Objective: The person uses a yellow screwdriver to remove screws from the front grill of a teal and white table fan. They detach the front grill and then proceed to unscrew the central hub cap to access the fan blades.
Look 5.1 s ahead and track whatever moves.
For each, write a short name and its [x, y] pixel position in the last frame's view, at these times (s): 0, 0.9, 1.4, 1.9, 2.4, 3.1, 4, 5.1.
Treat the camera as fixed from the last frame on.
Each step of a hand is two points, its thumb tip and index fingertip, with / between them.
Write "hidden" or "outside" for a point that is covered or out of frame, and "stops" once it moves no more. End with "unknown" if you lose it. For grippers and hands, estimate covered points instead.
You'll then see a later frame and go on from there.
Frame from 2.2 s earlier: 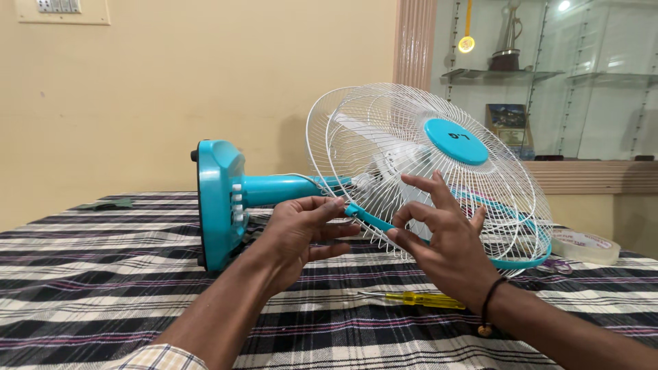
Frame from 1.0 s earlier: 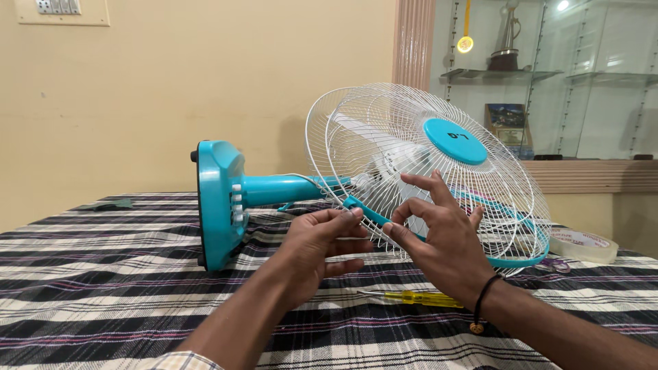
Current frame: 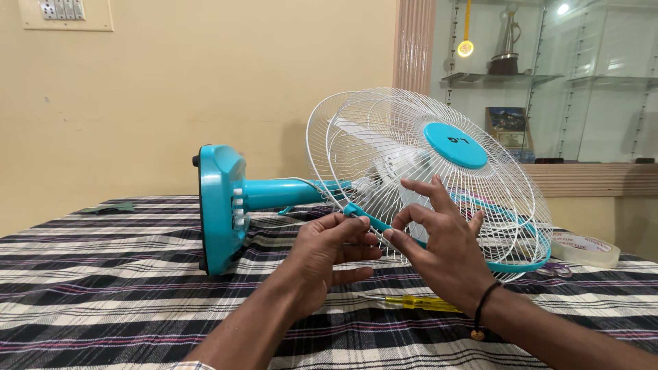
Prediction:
left hand: [366, 220]/[362, 231] [369, 216]/[372, 233] [366, 219]/[364, 230] [365, 218]/[365, 229] [366, 222]/[365, 231] [366, 217]/[371, 237] [373, 226]/[385, 238] [317, 215]/[321, 213]

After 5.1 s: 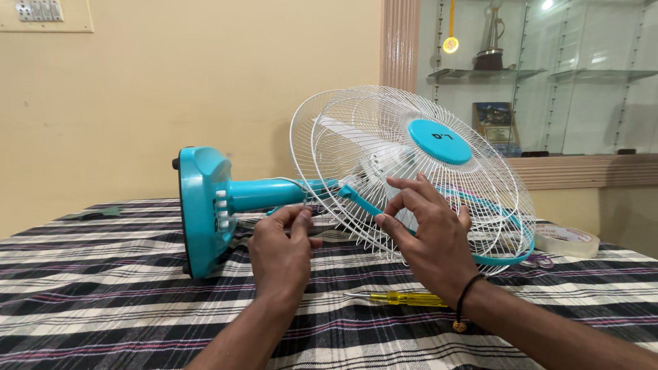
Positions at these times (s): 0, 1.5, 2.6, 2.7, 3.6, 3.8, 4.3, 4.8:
teal plastic rim band: [496, 261] [473, 281] stops
small metal screw: [306, 200] [389, 207] [414, 198] [426, 204] hidden hidden [562, 296] [562, 296]
left hand: [307, 213]/[312, 211] [388, 213]/[381, 207] [417, 248]/[398, 174] [428, 240]/[409, 177] [423, 252]/[401, 192] [421, 250]/[399, 191] [419, 250]/[397, 188] [402, 229]/[374, 184]
right hand: [379, 218]/[389, 224] [384, 243]/[386, 221] [425, 192]/[421, 200] [435, 188]/[434, 197] [539, 293]/[542, 295] [548, 293]/[551, 299] [541, 220]/[538, 219] [523, 208]/[517, 225]

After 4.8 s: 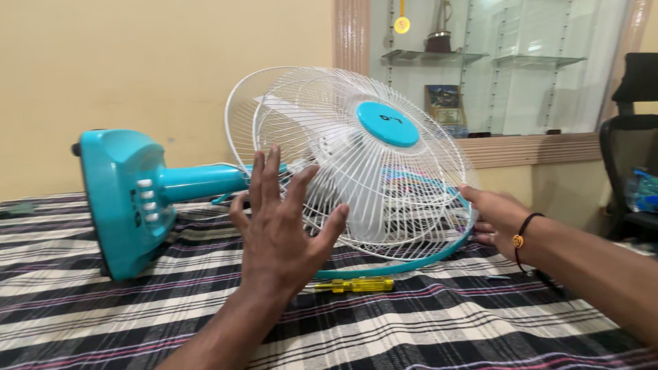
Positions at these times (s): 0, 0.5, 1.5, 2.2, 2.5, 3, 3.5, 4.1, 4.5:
teal and white table fan: [228, 179] [214, 184] [227, 183] [221, 178] [222, 173] [223, 180] stops
white wire front grill with teal cap: [387, 124] [366, 124] [344, 122] [317, 118] [304, 122] [327, 125] [332, 127] [334, 123] [318, 120]
left hand: [341, 216]/[311, 169] [299, 163]/[222, 153] [147, 206]/[41, 194] [147, 200]/[103, 205] [148, 187]/[102, 189] [148, 210]/[101, 212] [144, 221]/[91, 212] [475, 352]/[463, 333] outside/[542, 344]
right hand: [462, 190]/[458, 207] [438, 191]/[450, 208] [417, 185]/[428, 203] [393, 169]/[409, 187] [387, 171]/[408, 184] [408, 188]/[426, 208] [415, 190]/[437, 210] [416, 184]/[411, 199] [404, 147]/[407, 161]

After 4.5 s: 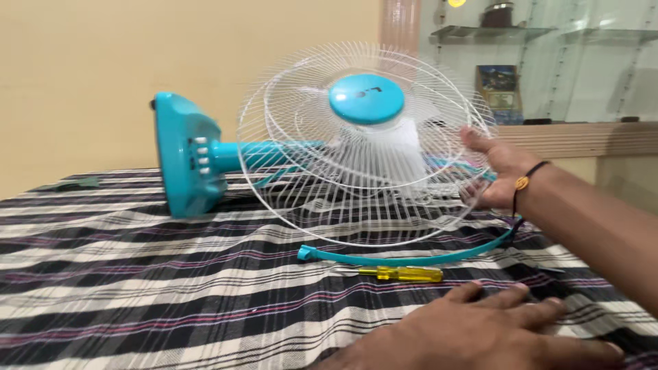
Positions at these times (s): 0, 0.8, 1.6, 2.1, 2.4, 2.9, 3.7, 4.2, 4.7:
white wire front grill with teal cap: [366, 99] [383, 81] [379, 80] [374, 73] [371, 72] [371, 86] [387, 111] [373, 109] [373, 113]
left hand: outside/[614, 342] [223, 171]/[193, 157] [208, 148]/[181, 145] [206, 136]/[177, 120] [208, 133]/[176, 113] [209, 158]/[176, 145] [227, 187]/[161, 160] [234, 158]/[253, 165] [222, 166]/[242, 175]
right hand: [458, 127]/[459, 144] [473, 112]/[467, 128] [468, 115]/[449, 135] [462, 111]/[450, 126] [457, 111]/[441, 125] [461, 126]/[446, 136] [476, 173]/[453, 185] [460, 167]/[449, 177] [499, 164]/[482, 195]

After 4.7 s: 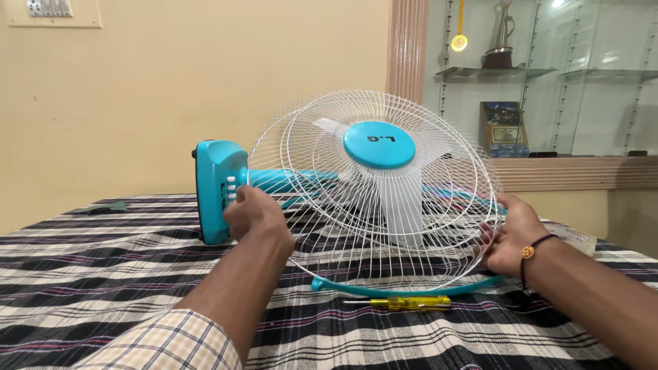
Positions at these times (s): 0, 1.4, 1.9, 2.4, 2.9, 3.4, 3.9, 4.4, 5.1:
white wire front grill with teal cap: [378, 145] [370, 22] [374, 122] [365, 159] [371, 168] [331, 168] [317, 169] [326, 167] [343, 193]
teal plastic rim band: [468, 288] [468, 288] [468, 288] [468, 288] [468, 288] [468, 288] [468, 288] [431, 271] [489, 243]
yellow screwdriver: [407, 303] [407, 303] [407, 303] [407, 303] [407, 303] [407, 303] [402, 293] [446, 272] [498, 251]
left hand: [241, 193]/[258, 200] [307, 90]/[301, 94] [253, 83]/[307, 106] [227, 133]/[301, 138] [261, 138]/[267, 156] [210, 167]/[212, 169] [191, 180]/[188, 172] [189, 174]/[201, 173] [210, 178]/[226, 183]
right hand: [497, 192]/[482, 221] outside [411, 168]/[444, 150] [395, 235]/[418, 217] [389, 281]/[391, 263] [420, 235]/[450, 236] [416, 294]/[412, 280] [465, 274]/[448, 261] [508, 257]/[506, 245]

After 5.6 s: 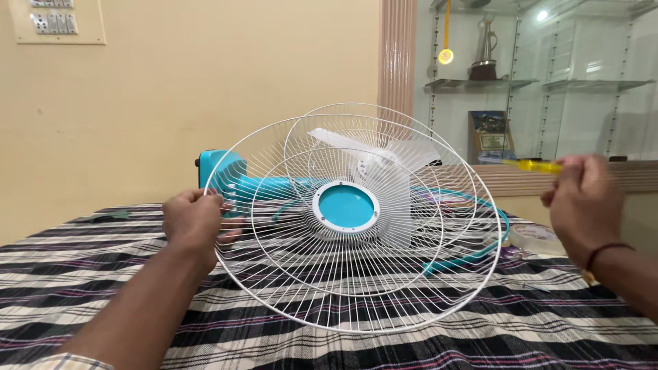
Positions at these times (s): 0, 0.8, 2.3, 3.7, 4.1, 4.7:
white wire front grill with teal cap: [345, 207] [350, 213] [355, 216] stops
yellow screwdriver: [533, 165] [393, 219] [413, 183] [404, 185] stops
left hand: [218, 200]/[220, 198] [319, 217]/[295, 174] [374, 260]/[321, 191] [296, 199]/[290, 172] [296, 197]/[293, 174] [301, 195]/[295, 177]
right hand: [569, 158]/[556, 166] [417, 204]/[410, 214] [430, 153]/[435, 155] [415, 162]/[412, 161] stops

